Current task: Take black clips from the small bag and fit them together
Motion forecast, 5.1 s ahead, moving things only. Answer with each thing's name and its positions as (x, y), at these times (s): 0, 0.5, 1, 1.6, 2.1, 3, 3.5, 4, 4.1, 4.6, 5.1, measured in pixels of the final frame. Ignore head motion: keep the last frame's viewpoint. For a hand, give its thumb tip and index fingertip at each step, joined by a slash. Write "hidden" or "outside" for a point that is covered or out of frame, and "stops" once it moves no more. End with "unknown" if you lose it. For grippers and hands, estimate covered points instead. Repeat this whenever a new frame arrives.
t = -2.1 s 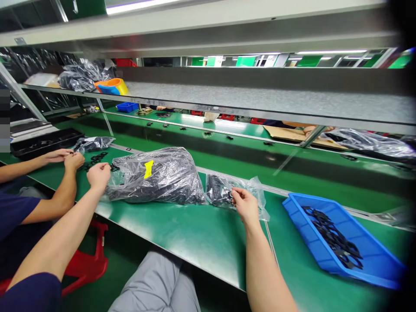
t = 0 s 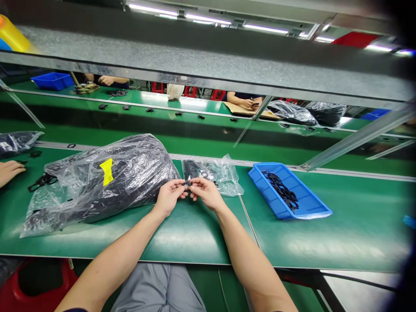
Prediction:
small black ring insert: (188, 184) (188, 184) (188, 184) (188, 187) (188, 188) (185, 190) stops
right hand: (190, 187)/(189, 182) (192, 191)/(189, 191) (191, 185)/(193, 179) (190, 189)/(191, 188) (190, 187)/(192, 187) (188, 189)/(192, 189) (189, 189)/(192, 188) (190, 189)/(194, 185) (190, 189)/(194, 185) (190, 191)/(196, 189) (189, 192)/(195, 190)

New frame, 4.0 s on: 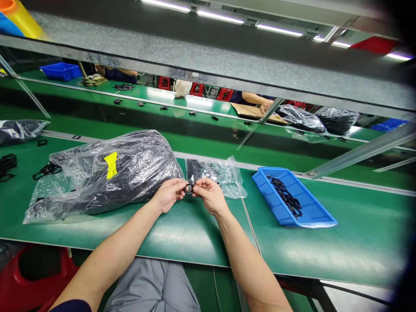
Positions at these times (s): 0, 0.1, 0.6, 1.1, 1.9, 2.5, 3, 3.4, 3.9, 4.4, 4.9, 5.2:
left hand: (187, 183)/(187, 185) (187, 183)/(187, 185) (187, 183)/(187, 185) (189, 184)/(191, 186) (188, 183)/(189, 187) (188, 183)/(190, 186) (189, 183)/(190, 183) (191, 186)/(190, 185) (189, 184)/(189, 185) (189, 184)/(188, 183) (189, 189)/(191, 186) (190, 192)/(194, 191)

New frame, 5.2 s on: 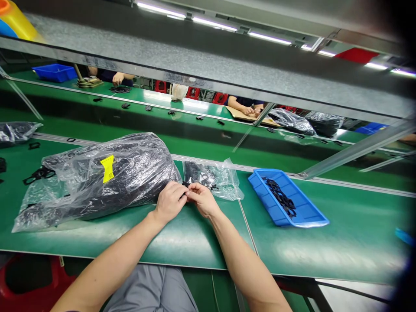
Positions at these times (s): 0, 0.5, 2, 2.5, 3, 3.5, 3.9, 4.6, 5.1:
left hand: (188, 195)/(192, 194) (185, 189)/(185, 182) (186, 191)/(187, 189) (187, 191)/(189, 189) (185, 189)/(185, 186) (184, 189)/(186, 190) (183, 190)/(186, 190) (184, 188)/(183, 187) (184, 188)/(182, 189)

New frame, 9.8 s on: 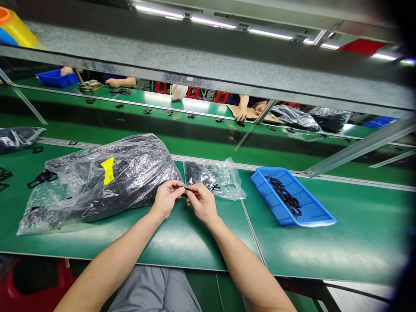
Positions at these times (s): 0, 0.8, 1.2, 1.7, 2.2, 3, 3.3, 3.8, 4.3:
black plastic clip frame: (186, 190) (186, 187) (187, 187) (188, 188) (189, 186) (188, 187) (196, 182) hidden hidden
small black ring insert: (187, 190) (187, 187) (189, 187) (189, 188) (189, 186) (189, 187) (198, 182) hidden hidden
left hand: (185, 189)/(183, 185) (186, 190)/(187, 187) (187, 190)/(187, 186) (187, 189)/(185, 189) (187, 191)/(186, 187) (185, 189)/(184, 188) (185, 189)/(184, 184) (188, 192)/(188, 188) (189, 195)/(190, 191)
right hand: (188, 192)/(186, 190) (189, 189)/(188, 187) (191, 187)/(190, 185) (191, 189)/(193, 188) (192, 188)/(193, 187) (190, 190)/(192, 190) (202, 182)/(204, 182) (277, 174)/(275, 176) (217, 183)/(210, 182)

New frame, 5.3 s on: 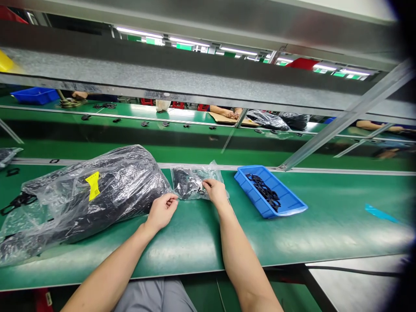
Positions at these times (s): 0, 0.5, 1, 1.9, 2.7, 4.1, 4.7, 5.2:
small black ring insert: (203, 184) (194, 183) (191, 188) (190, 190) (189, 189) (190, 186) (173, 194) (170, 197)
black plastic clip frame: hidden hidden hidden (31, 202) hidden (175, 203) (168, 197) (168, 199)
left hand: (177, 202)/(179, 199) (178, 202)/(179, 199) (105, 219)/(107, 212) (71, 204)/(68, 200) unknown
right hand: (204, 183)/(201, 183) (194, 183)/(193, 181) (191, 186)/(191, 183) (190, 188)/(189, 184) (190, 188)/(189, 184) (191, 186)/(192, 181) (174, 198)/(174, 194) (173, 199)/(174, 197)

